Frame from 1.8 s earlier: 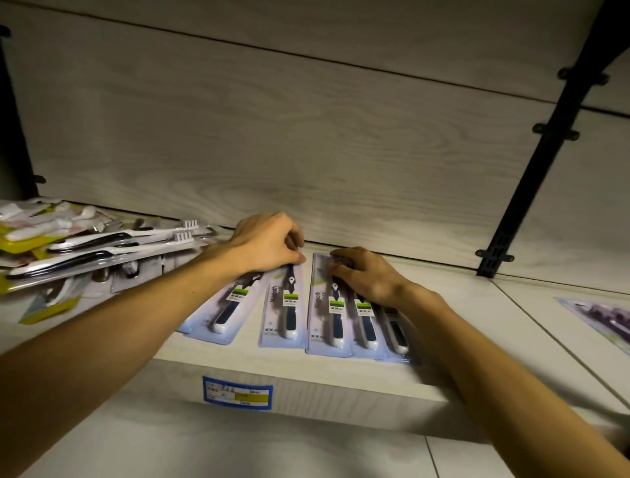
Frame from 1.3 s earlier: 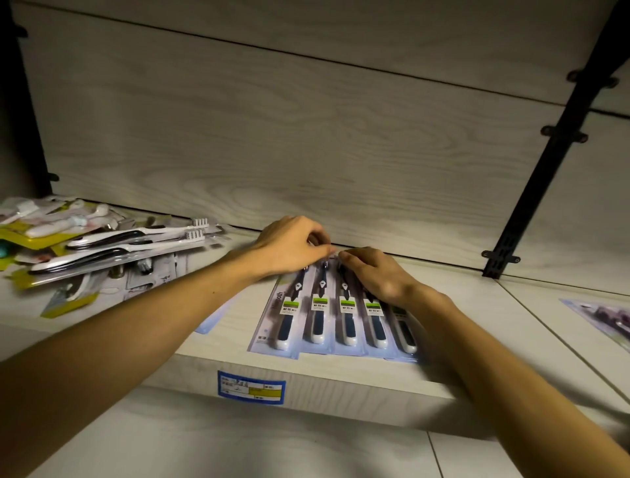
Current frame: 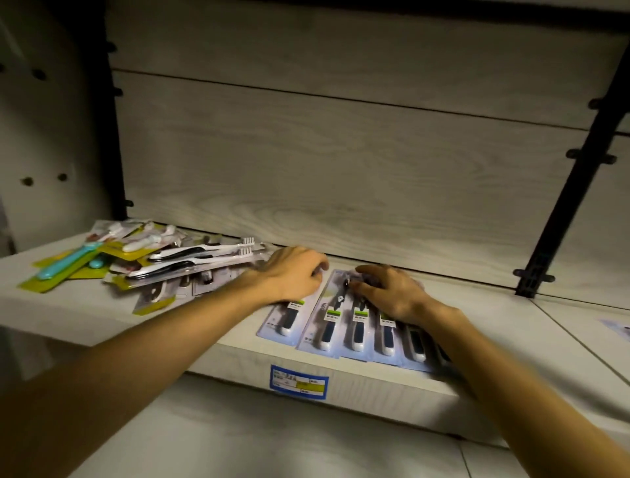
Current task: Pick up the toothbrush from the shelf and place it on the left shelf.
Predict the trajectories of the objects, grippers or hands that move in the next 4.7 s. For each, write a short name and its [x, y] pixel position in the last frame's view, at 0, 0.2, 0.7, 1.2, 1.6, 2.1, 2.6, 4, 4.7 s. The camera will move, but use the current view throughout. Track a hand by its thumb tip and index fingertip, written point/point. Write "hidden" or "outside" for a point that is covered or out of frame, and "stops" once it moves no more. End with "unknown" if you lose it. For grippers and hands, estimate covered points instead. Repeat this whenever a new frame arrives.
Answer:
dark toothbrush in blue pack: [359, 317] [376, 318] [388, 320] [388, 320] [417, 328] [487, 341] [456, 338] [464, 333] [464, 333]
dark toothbrush in blue pack: [331, 315] [331, 315] [331, 315] [370, 328] [405, 314] [471, 322] hidden [452, 334] [452, 334]
dark toothbrush in blue pack: [290, 312] [314, 317] [335, 313] [348, 341] [392, 312] [447, 318] hidden [424, 323] [424, 323]
bunch of blue toothbrush packs: [411, 333] [431, 336] [469, 348] [482, 355] [512, 359] [591, 377] [559, 384] [431, 318] [431, 318]
black-and-white toothbrush pack: hidden hidden hidden hidden hidden hidden hidden [239, 272] [314, 290]
black-and-white toothbrush pack: hidden hidden hidden hidden hidden hidden hidden [212, 261] [287, 300]
black-and-white toothbrush pack: hidden hidden hidden hidden hidden hidden hidden [220, 293] [215, 278]
left hand: [317, 269]/[327, 265] [332, 271]/[343, 258] [345, 259]/[348, 249] [388, 301]/[377, 278] [437, 336]/[422, 299] [515, 356]/[479, 328] [468, 310]/[456, 291] [249, 254]/[248, 252] [239, 245]/[240, 242]
right hand: [351, 279]/[356, 266] [367, 278]/[368, 268] [411, 281]/[409, 291] [417, 311]/[422, 286] [448, 340]/[436, 311] [517, 339]/[498, 326] [496, 311]/[488, 293] [301, 253]/[297, 258] [288, 257]/[303, 255]

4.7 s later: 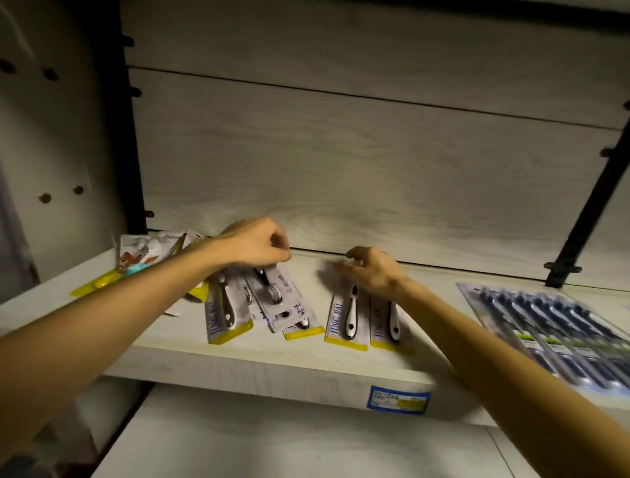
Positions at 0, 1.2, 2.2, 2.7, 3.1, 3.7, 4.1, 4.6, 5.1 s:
black-and-white toothbrush pack: [349, 311] [397, 323] stops
black-and-white toothbrush pack: [298, 317] [366, 316] stops
black-and-white toothbrush pack: [273, 294] [333, 308] [340, 311] stops
black-and-white toothbrush pack: hidden hidden [263, 298] [271, 291] [299, 267] [346, 281] [329, 280] [315, 295] [315, 305]
black-and-white toothbrush pack: [227, 306] [227, 306] [234, 300] [237, 298] [247, 292] [290, 287] [287, 287] [270, 296] [279, 296]
left hand: [290, 256]/[286, 252] [369, 272]/[369, 263] [243, 248]/[233, 243] [239, 255]/[245, 245] [270, 247]/[280, 231] [324, 244]/[337, 234] [325, 251]/[337, 243] [312, 267]/[324, 250] [316, 259]/[317, 246]
right hand: [336, 265]/[345, 261] [386, 263]/[377, 258] [260, 290]/[250, 275] [261, 291]/[256, 275] [313, 265]/[303, 260] [380, 273]/[357, 267] [364, 260]/[340, 257] [340, 260]/[345, 253] [341, 265]/[337, 257]

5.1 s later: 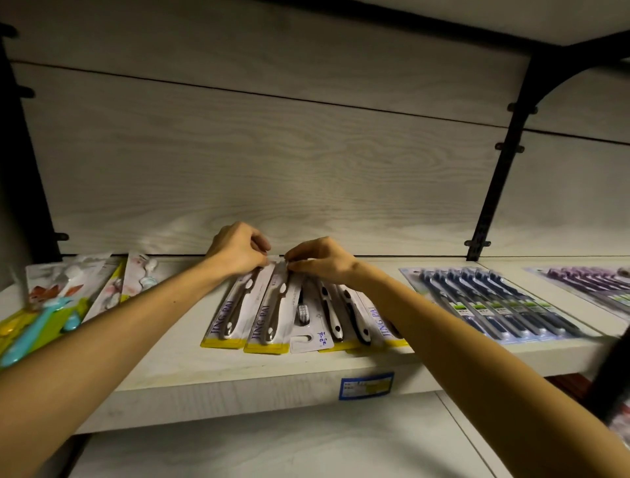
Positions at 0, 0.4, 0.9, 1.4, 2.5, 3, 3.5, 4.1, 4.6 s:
black-and-white toothbrush pack: [305, 311] [305, 311] [305, 311] [297, 287] [310, 306] [300, 305] [298, 307] [301, 313] [303, 318]
black-and-white toothbrush pack: [275, 310] [272, 308] [269, 310] [251, 300] [256, 307] [252, 308] [267, 310] [279, 314] [280, 320]
black-and-white toothbrush pack: [237, 307] [233, 311] [228, 317] [216, 311] [221, 315] [218, 317] [234, 320] [248, 322] [248, 326]
left hand: [270, 264]/[269, 251] [261, 264]/[265, 253] [281, 270]/[273, 264] [256, 255]/[250, 253] [271, 259]/[266, 250] [258, 256]/[252, 248] [274, 268]/[273, 261] [317, 276]/[305, 267] [330, 278]/[319, 268]
right hand: [296, 267]/[291, 259] [287, 257]/[285, 247] [311, 266]/[315, 265] [289, 281]/[300, 283] [318, 258]/[338, 275] [278, 258]/[284, 255] [338, 264]/[336, 274] [336, 268]/[328, 273] [339, 270]/[334, 274]

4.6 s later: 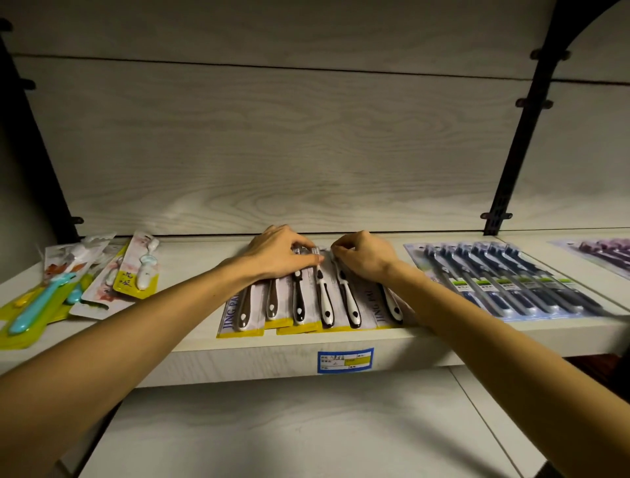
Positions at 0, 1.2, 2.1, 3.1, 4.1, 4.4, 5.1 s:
black-and-white toothbrush pack: [391, 301] [394, 283] [407, 298] [405, 297] [392, 288] stops
black-and-white toothbrush pack: [349, 293] [369, 295] [364, 290] [380, 290] [358, 293] [371, 289] [371, 289]
black-and-white toothbrush pack: [324, 293] [350, 294] [339, 295] [344, 294] [331, 291] [346, 285] [346, 285]
black-and-white toothbrush pack: [298, 294] [317, 290] [319, 297] [315, 298] [304, 295] [320, 285] [320, 285]
black-and-white toothbrush pack: [274, 296] [302, 283] [290, 303] [291, 306] [273, 310] [272, 306] [270, 296]
black-and-white toothbrush pack: [243, 302] [283, 284] [256, 311] [276, 275] [250, 324] [238, 319] [209, 306]
white children's toothbrush pack: [140, 265] [140, 265] [140, 265] [140, 265] [140, 265] [144, 265] [154, 266]
teal children's toothbrush pack: [41, 299] [41, 299] [41, 299] [41, 299] [41, 299] [41, 299] [7, 318]
left hand: [324, 254]/[316, 244] [343, 291]/[312, 262] [351, 257]/[335, 239] [364, 250]/[352, 249] [316, 254]/[303, 240] [200, 251]/[194, 250] [87, 262]/[86, 256]
right hand: [335, 246]/[332, 251] [349, 272]/[346, 251] [386, 269]/[384, 270] [385, 267]/[380, 271] [339, 256]/[348, 245] [228, 271]/[239, 249] [130, 275]/[168, 288]

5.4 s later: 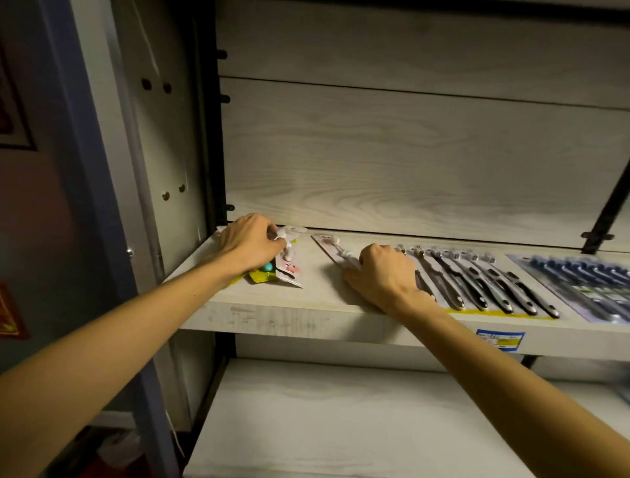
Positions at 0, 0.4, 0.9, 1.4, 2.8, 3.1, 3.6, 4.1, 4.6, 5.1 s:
white children's toothbrush pack: [340, 253] [361, 267] [361, 267] [361, 267] [371, 264] hidden hidden hidden [386, 297] [383, 285]
white children's toothbrush pack: [287, 258] [288, 258] [322, 244] [330, 269] [351, 278] [361, 281] stops
teal children's toothbrush pack: [246, 268] [257, 262] [263, 264] [276, 267] [317, 276] [325, 279] [322, 274] [330, 272] [339, 272] [339, 272]
teal children's toothbrush pack: [266, 267] [266, 267] [266, 267] [266, 267] [266, 267] [266, 267] [265, 258] [277, 250] [305, 270] [317, 274]
left hand: [282, 238]/[276, 236] [276, 234]/[269, 232] [287, 240]/[285, 234] [298, 239]/[294, 235] [352, 240]/[342, 245] [362, 242]/[351, 243] [272, 232]/[255, 225] [287, 214]/[290, 208] [337, 239]/[333, 235] [341, 241]/[339, 245]
right hand: [347, 262]/[367, 268] [286, 245]/[306, 267] [356, 242]/[354, 248] [347, 241]/[327, 236] [384, 252]/[384, 262] [379, 251]/[379, 255] [318, 253]/[328, 246] [324, 254]/[326, 247] [360, 234]/[347, 230] [361, 228]/[349, 227]

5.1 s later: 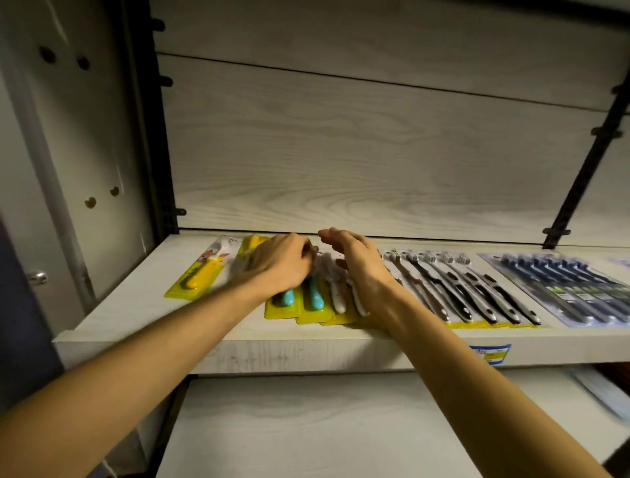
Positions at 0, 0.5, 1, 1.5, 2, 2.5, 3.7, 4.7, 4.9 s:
yellow children's toothbrush pack: [251, 248] [245, 260] [239, 265] [272, 255] [301, 266] [300, 274] [257, 286] [254, 281] [254, 281]
yellow children's toothbrush pack: [202, 270] [202, 270] [202, 270] [202, 270] [202, 270] [202, 270] [202, 270] [208, 301] [204, 302]
left hand: [312, 248]/[310, 252] [270, 259]/[244, 255] [247, 254]/[243, 236] [278, 247]/[273, 212] [291, 272]/[296, 248] [286, 249]/[292, 233] [276, 235]/[252, 220] [249, 252]/[240, 237] [245, 248]/[237, 237]
right hand: [334, 234]/[320, 233] [321, 241]/[310, 243] [321, 243]/[310, 246] [344, 233]/[333, 229] [332, 244]/[337, 237] [333, 238]/[332, 262] [311, 244]/[306, 257] [295, 272]/[297, 265] [295, 273]/[297, 265]

